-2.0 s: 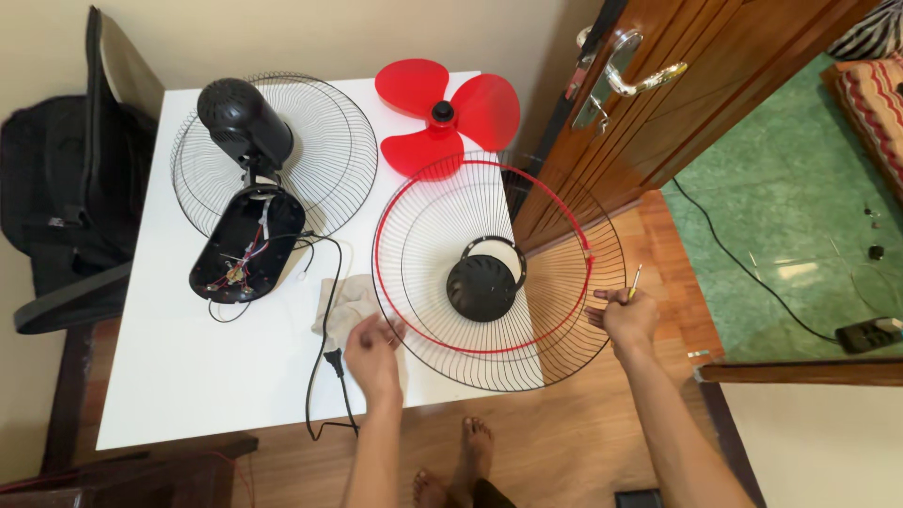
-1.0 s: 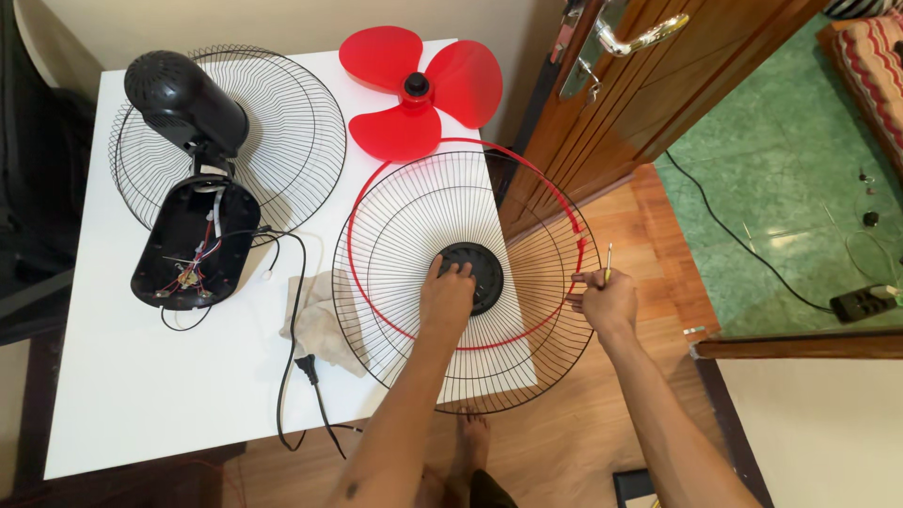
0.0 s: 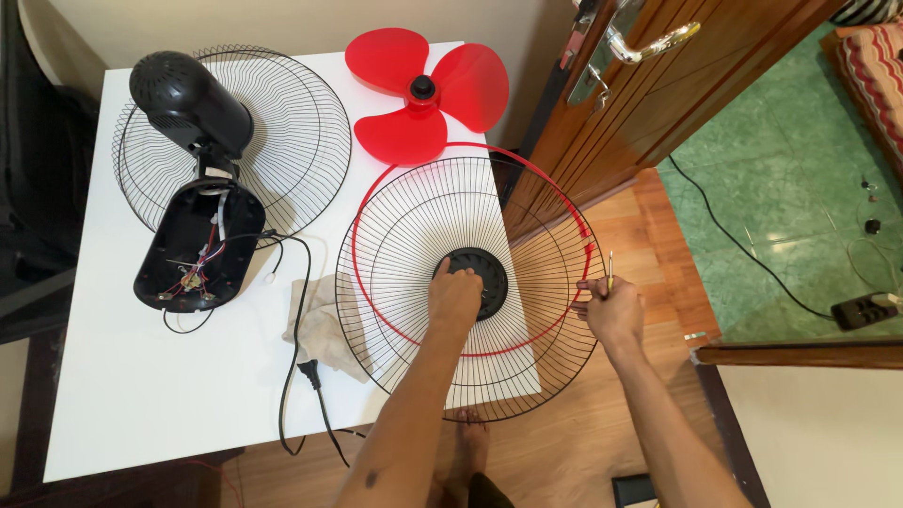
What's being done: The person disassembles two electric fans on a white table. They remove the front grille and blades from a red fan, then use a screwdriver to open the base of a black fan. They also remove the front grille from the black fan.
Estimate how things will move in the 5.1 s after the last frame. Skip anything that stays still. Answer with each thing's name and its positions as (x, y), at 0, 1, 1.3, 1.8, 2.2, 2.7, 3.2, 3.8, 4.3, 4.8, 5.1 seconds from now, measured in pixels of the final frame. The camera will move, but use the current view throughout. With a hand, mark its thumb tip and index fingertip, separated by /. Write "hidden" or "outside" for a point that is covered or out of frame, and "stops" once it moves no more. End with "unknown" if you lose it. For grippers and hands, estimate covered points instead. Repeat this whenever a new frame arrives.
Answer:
small yellow-handled screwdriver: (611, 275) (532, 268) (467, 271) (460, 279) (471, 269) (572, 242) (605, 267) (596, 261) (596, 264) (557, 255) (500, 242)
left hand: (472, 276)/(471, 292) (458, 284)/(465, 267) (389, 294)/(400, 276) (421, 305)/(420, 290) (434, 299)/(430, 276) (467, 292)/(471, 267) (471, 296)/(478, 271) (472, 294)/(480, 268) (469, 292)/(478, 266) (466, 294)/(474, 280) (459, 291)/(464, 269)
right hand: (598, 291)/(600, 297) (521, 271)/(532, 270) (472, 287)/(475, 283) (468, 289)/(469, 283) (471, 285)/(470, 279) (549, 238)/(553, 235) (580, 262)/(586, 258) (582, 256)/(586, 253) (578, 261)/(586, 257) (525, 257)/(530, 250) (472, 259)/(473, 247)

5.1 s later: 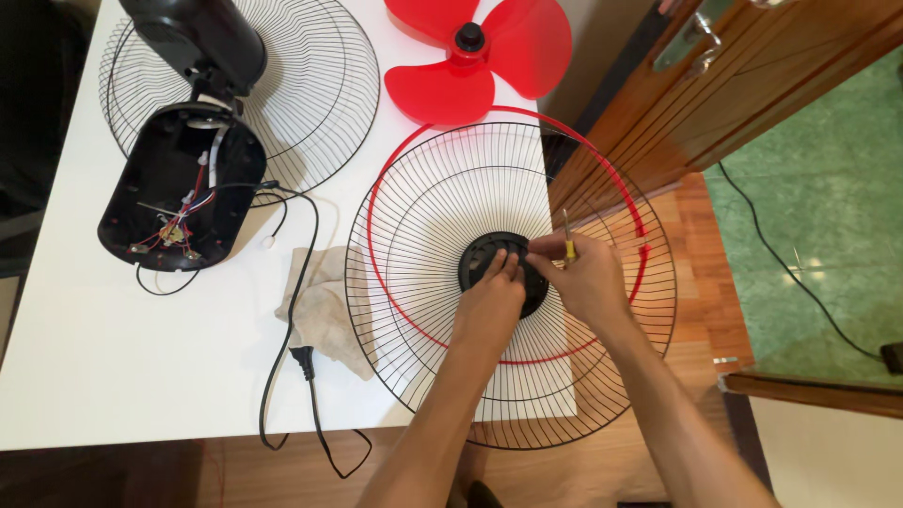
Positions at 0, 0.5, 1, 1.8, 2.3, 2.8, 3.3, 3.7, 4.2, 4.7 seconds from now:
black wire front fan grille: (506, 279) (492, 285) (486, 286) (480, 289) (482, 290) (484, 288) (495, 284) (493, 285) (499, 278) (499, 280)
small yellow-handled screwdriver: (569, 243) (490, 238) (477, 240) (461, 254) (464, 247) (461, 256) (514, 269) (530, 265) (564, 236) (560, 238)
left hand: (506, 292)/(515, 268) (362, 281)/(341, 255) (351, 282)/(325, 240) (350, 275)/(328, 239) (351, 276)/(330, 241) (351, 277)/(328, 240) (395, 266)/(383, 233) (483, 298)/(479, 277) (514, 296)/(522, 277) (515, 300)/(522, 279)
right hand: (532, 258)/(534, 245) (464, 267)/(465, 255) (458, 268)/(457, 258) (455, 271)/(450, 265) (453, 269)/(458, 260) (440, 269)/(451, 260) (501, 288)/(511, 279) (514, 281)/(516, 278) (540, 248)/(541, 240) (536, 248)/(536, 240)

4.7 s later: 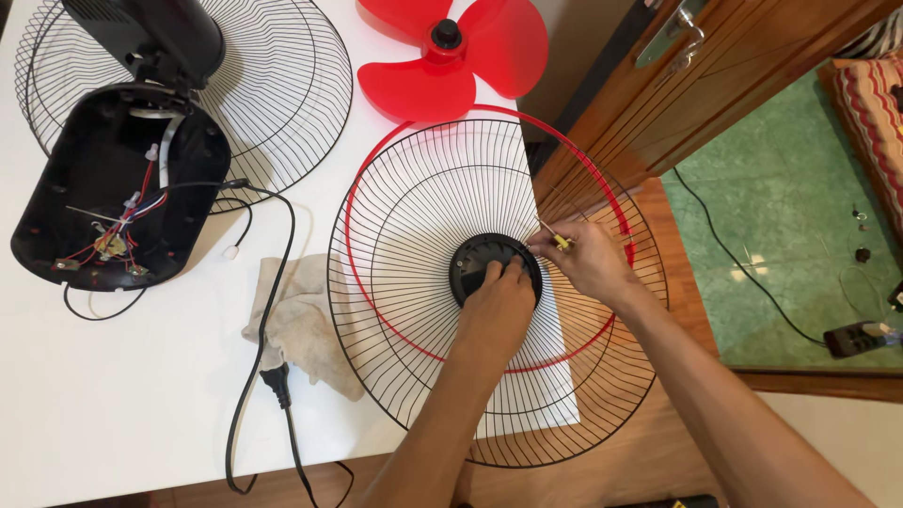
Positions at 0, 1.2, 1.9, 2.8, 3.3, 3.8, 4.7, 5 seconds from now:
small yellow-handled screwdriver: (557, 238) (546, 244) (546, 239) (544, 236) (508, 282) (558, 300) (555, 309) (553, 308)
left hand: (515, 304)/(520, 282) (521, 299)/(519, 287) (522, 297)/(519, 288) (525, 303)/(517, 274) (470, 300)/(481, 290) (504, 321)/(515, 285) (509, 332)/(513, 275) (510, 331)/(510, 270)
right hand: (534, 249)/(532, 242) (529, 254)/(528, 247) (526, 251)/(526, 245) (523, 251)/(538, 247) (510, 297)/(511, 290) (537, 312)/(533, 302) (536, 319)/(529, 315) (532, 318)/(526, 313)

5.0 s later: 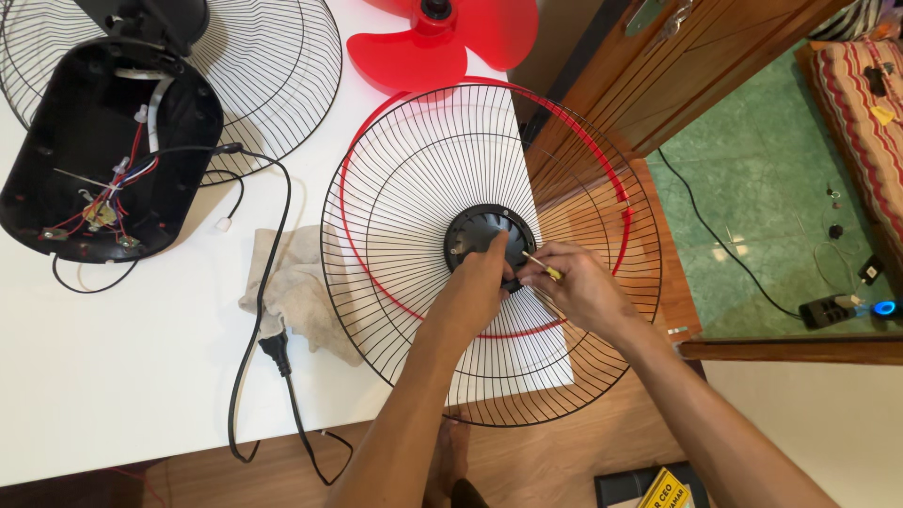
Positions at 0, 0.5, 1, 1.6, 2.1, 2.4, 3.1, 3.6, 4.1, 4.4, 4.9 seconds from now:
small yellow-handled screwdriver: (547, 270) (539, 270) (543, 269) (549, 217) (546, 206) (539, 205) (536, 201) (525, 196) (517, 190) (528, 186) (530, 194)
left hand: (507, 293)/(505, 235) (505, 290)/(499, 228) (507, 286)/(498, 223) (496, 235)/(488, 208) (492, 248)/(495, 202) stops
right hand: (527, 280)/(522, 276) (520, 278)/(524, 273) (525, 277)/(526, 271) (553, 228)/(558, 208) (536, 209)/(536, 203) (533, 213)/(531, 205) (533, 211)/(532, 204) (523, 204)/(528, 190) (505, 180)/(519, 158) (527, 189)/(527, 180) (544, 189)/(537, 182)

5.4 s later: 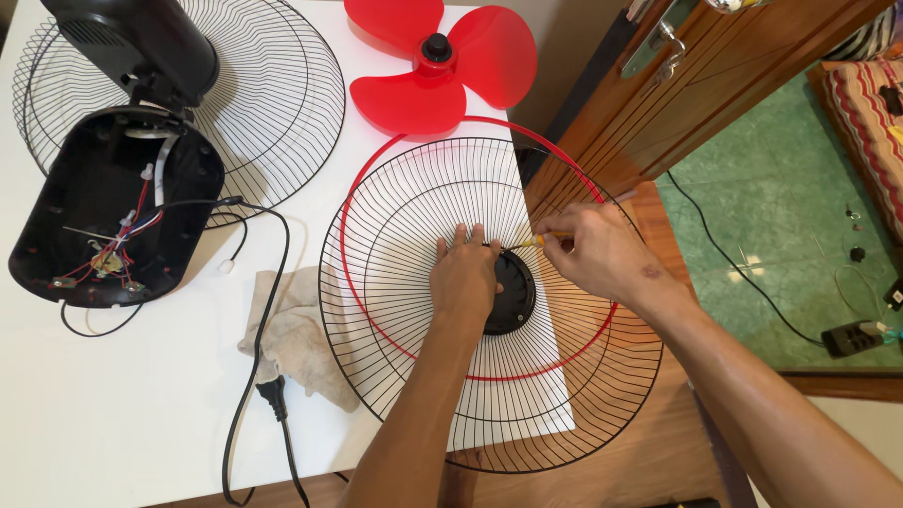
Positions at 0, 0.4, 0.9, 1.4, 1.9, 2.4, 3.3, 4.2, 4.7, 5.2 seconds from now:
small yellow-handled screwdriver: (533, 241) (528, 236) (528, 229) (525, 239) (522, 237) (520, 235) (521, 243) (595, 305) (587, 302) (575, 296)
left hand: (493, 287)/(496, 243) (495, 287)/(497, 244) (497, 286)/(498, 243) (497, 288)/(497, 242) (496, 287)/(496, 243) (496, 288)/(492, 242) (500, 286)/(489, 242) (536, 343)/(540, 283) stops
right hand: (545, 237)/(541, 230) (528, 218)/(544, 212) (518, 232)/(521, 201) (518, 225)/(534, 220) (517, 220)/(534, 213) (505, 228)/(526, 211) (515, 219)/(528, 222) (587, 303)/(589, 293) (582, 303)/(584, 293) (578, 290)/(585, 284)

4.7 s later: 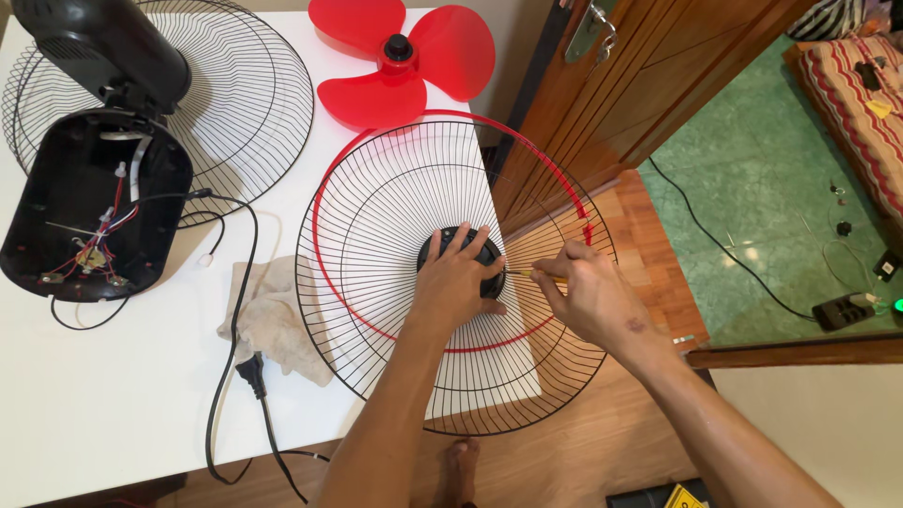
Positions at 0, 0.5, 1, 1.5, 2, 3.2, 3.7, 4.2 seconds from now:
black wire front fan grille: (460, 272) (459, 273) (458, 274) (459, 274) (458, 273) (463, 288) (464, 289) (468, 294)
small yellow-handled screwdriver: (540, 275) (531, 271) (531, 265) (525, 256) (514, 242) (515, 248) (507, 245) (500, 243)
left hand: (504, 322)/(505, 266) (503, 323)/(503, 265) (503, 319)/(503, 263) (509, 313)/(500, 259) (512, 309)/(497, 256) (499, 332)/(490, 254) (506, 343)/(481, 253) (519, 333)/(475, 251)
right hand: (535, 276)/(538, 267) (531, 264)/(540, 259) (517, 261)/(520, 233) (535, 239)/(534, 223) (513, 249)/(515, 223) (513, 246)/(517, 236) (498, 239)/(516, 235) (492, 239)/(498, 222)

